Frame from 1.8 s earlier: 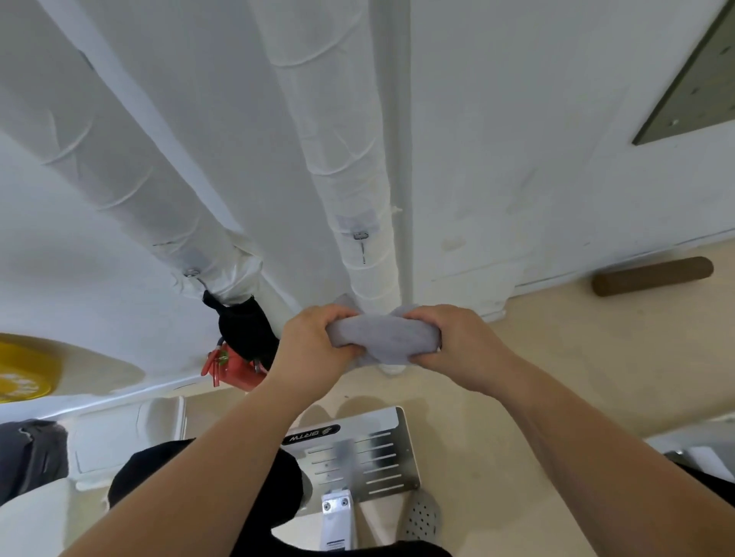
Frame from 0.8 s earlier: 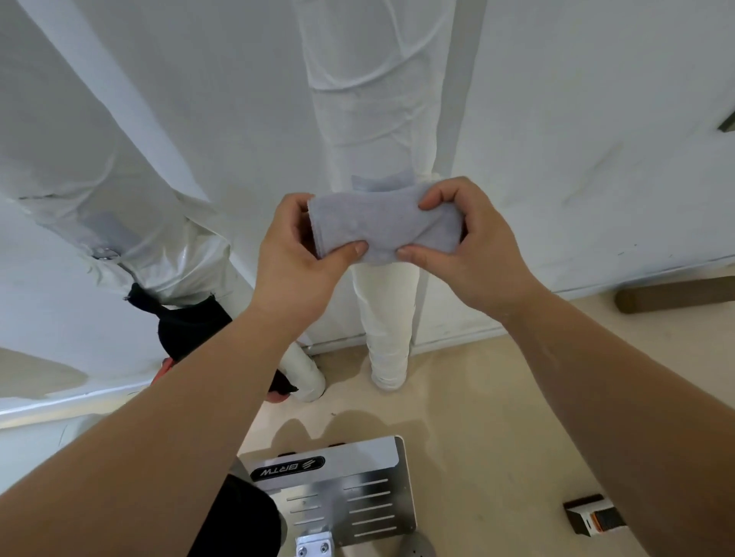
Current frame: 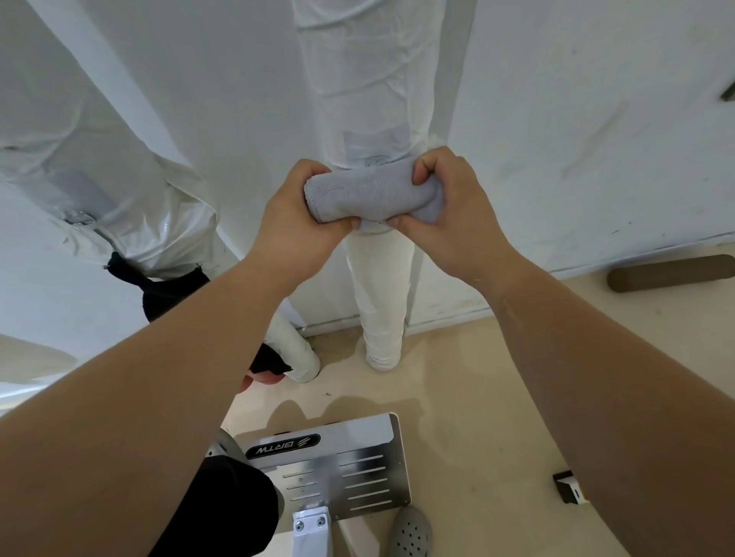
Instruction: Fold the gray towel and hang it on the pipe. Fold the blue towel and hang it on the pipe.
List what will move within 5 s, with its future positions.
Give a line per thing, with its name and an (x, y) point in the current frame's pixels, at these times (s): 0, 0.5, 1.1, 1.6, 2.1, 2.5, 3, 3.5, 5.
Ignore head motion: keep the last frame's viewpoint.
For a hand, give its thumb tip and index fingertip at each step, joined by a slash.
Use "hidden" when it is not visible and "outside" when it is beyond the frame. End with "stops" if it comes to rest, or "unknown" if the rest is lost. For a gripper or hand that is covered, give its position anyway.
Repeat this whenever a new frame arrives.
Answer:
gray towel: (373, 194) (377, 188) (384, 186) (383, 187) (390, 193) (388, 194) (375, 198) stops
left hand: (364, 219)/(336, 187) (367, 210)/(342, 174) (351, 203)/(380, 187) (361, 209)/(373, 176) (355, 243)/(374, 188) (353, 269)/(369, 192) (319, 301)/(309, 204) (27, 447)/(70, 344) outside
right hand: (388, 222)/(419, 184) (392, 212)/(410, 181) (403, 206)/(413, 181) (420, 190)/(423, 176) (409, 240)/(430, 186) (406, 261)/(434, 182) (389, 313)/(415, 219) (121, 469)/(176, 377) outside

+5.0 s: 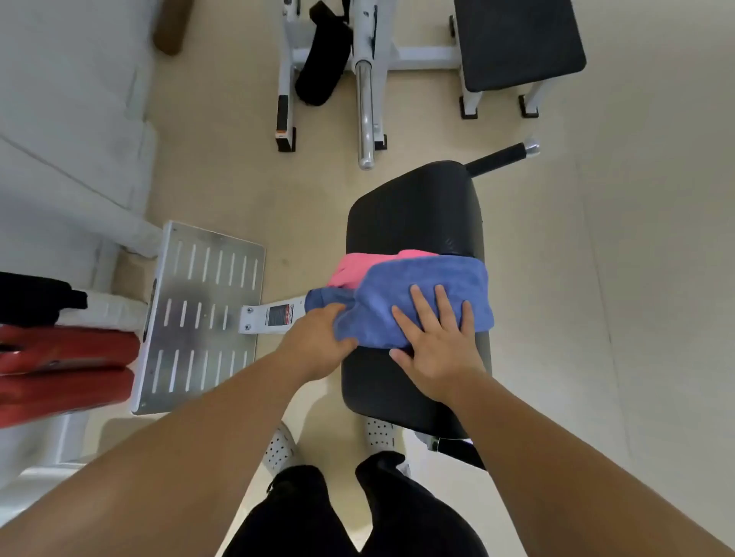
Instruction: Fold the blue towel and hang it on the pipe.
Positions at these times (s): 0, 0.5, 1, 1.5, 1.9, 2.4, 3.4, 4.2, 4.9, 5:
blue towel: (416, 296) (424, 296) (422, 295) (403, 323) (318, 493) outside outside outside outside outside
left hand: (359, 329)/(356, 325) (368, 297)/(374, 305) (368, 298)/(361, 311) (358, 327)/(358, 332) (265, 379)/(254, 371) outside outside outside outside outside
right hand: (392, 346)/(396, 310) (392, 345)/(399, 306) (390, 347)/(400, 311) (400, 322)/(396, 267) (289, 378)/(302, 372) outside outside outside outside outside

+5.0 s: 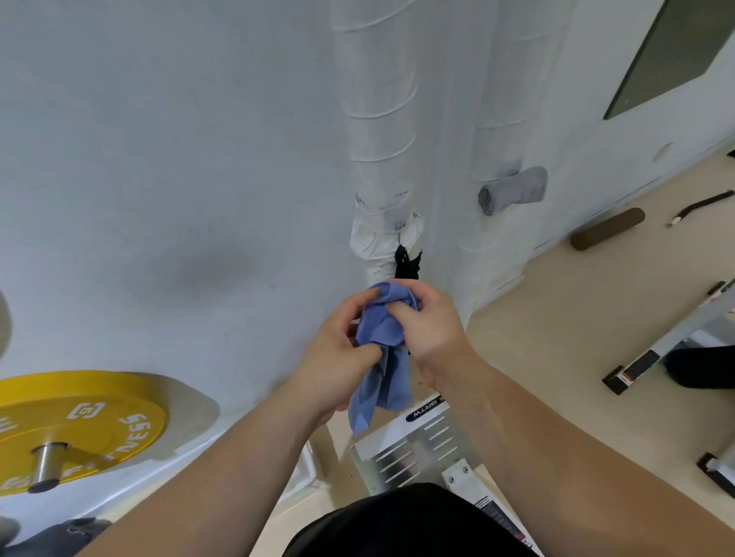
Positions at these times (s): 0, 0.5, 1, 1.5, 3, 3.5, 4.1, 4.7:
blue towel: (384, 350) (384, 358) (401, 352) (397, 385) (372, 304) (392, 297) (328, 326) (255, 407)
left hand: (370, 351)/(388, 298) (371, 319)/(381, 308) (384, 310)/(390, 307) (379, 306)/(394, 304) (239, 226)/(262, 230) (238, 250)/(263, 255) (187, 287)/(218, 278) (234, 345)/(243, 319)
right hand: (393, 308)/(380, 292) (394, 303)/(394, 286) (406, 306)/(403, 302) (383, 322)/(393, 315) (454, 329)/(459, 320) (482, 228)/(512, 241) (451, 242)/(424, 241) (286, 343)/(263, 325)

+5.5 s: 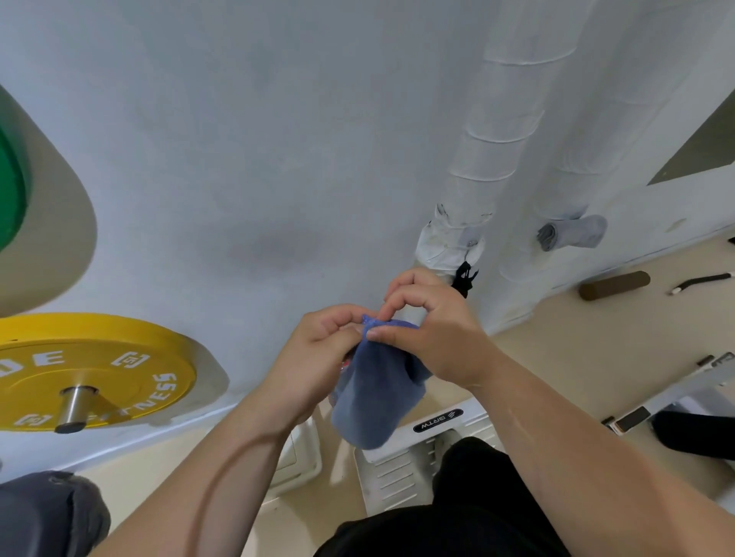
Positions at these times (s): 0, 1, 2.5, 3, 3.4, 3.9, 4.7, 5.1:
blue towel: (377, 384) (384, 286) (347, 298) (347, 321) (363, 343) (366, 332) (346, 346) (365, 312)
left hand: (370, 324)/(386, 328) (321, 232)/(338, 231) (312, 228)/(351, 231) (244, 291)/(264, 271) (280, 323)/(286, 303) (351, 327)/(361, 289) (321, 315)/(331, 274) (316, 299)/(309, 275)
right hand: (367, 332)/(380, 326) (416, 243)/(441, 240) (370, 350)/(362, 320) (428, 318)/(422, 298) (426, 341)/(422, 309) (364, 317)/(374, 265) (370, 316)/(354, 256) (394, 281)/(385, 278)

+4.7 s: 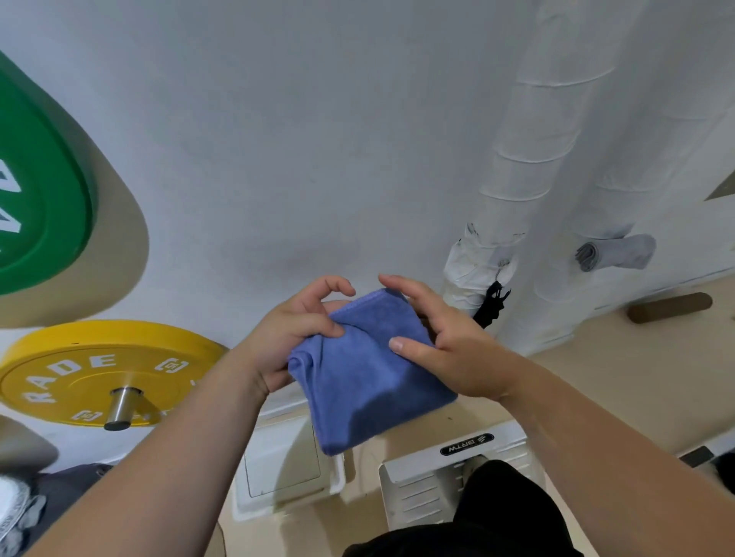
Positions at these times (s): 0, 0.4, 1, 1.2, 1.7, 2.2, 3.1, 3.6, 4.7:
blue towel: (367, 368) (388, 334) (413, 300) (437, 275) (571, 181) (728, 110) outside outside outside
left hand: (345, 335)/(355, 295) (340, 320)/(336, 294) (399, 320)/(390, 267) (416, 291)/(411, 234) (555, 200)/(567, 165) outside/(727, 87) outside outside outside
right hand: (393, 338)/(378, 280) (418, 303)/(409, 302) (430, 337)/(427, 264) (461, 321)/(461, 237) (601, 211)/(608, 152) outside outside outside outside

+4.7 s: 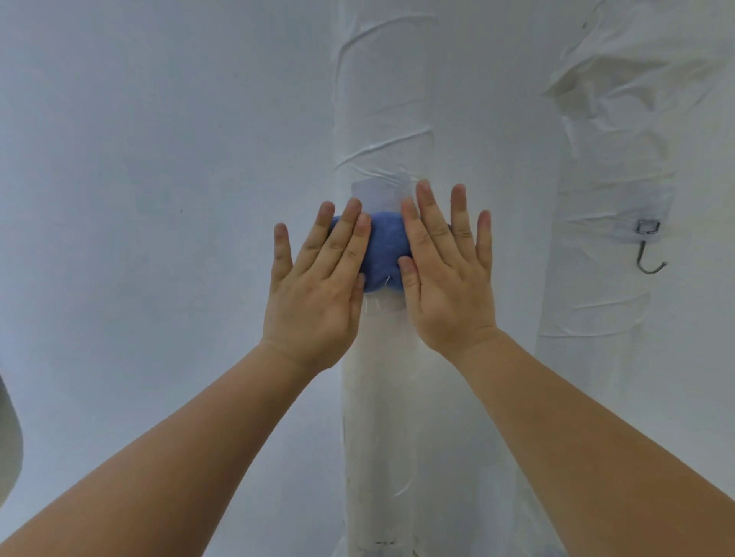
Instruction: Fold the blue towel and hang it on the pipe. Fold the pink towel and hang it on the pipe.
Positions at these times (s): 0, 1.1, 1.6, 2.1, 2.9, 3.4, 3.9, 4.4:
left hand: (352, 268)/(351, 214) (361, 267)/(347, 202) (303, 320)/(293, 250) outside/(311, 545) unknown
right hand: (409, 249)/(412, 198) (421, 271)/(444, 206) (382, 323)/(418, 260) outside unknown

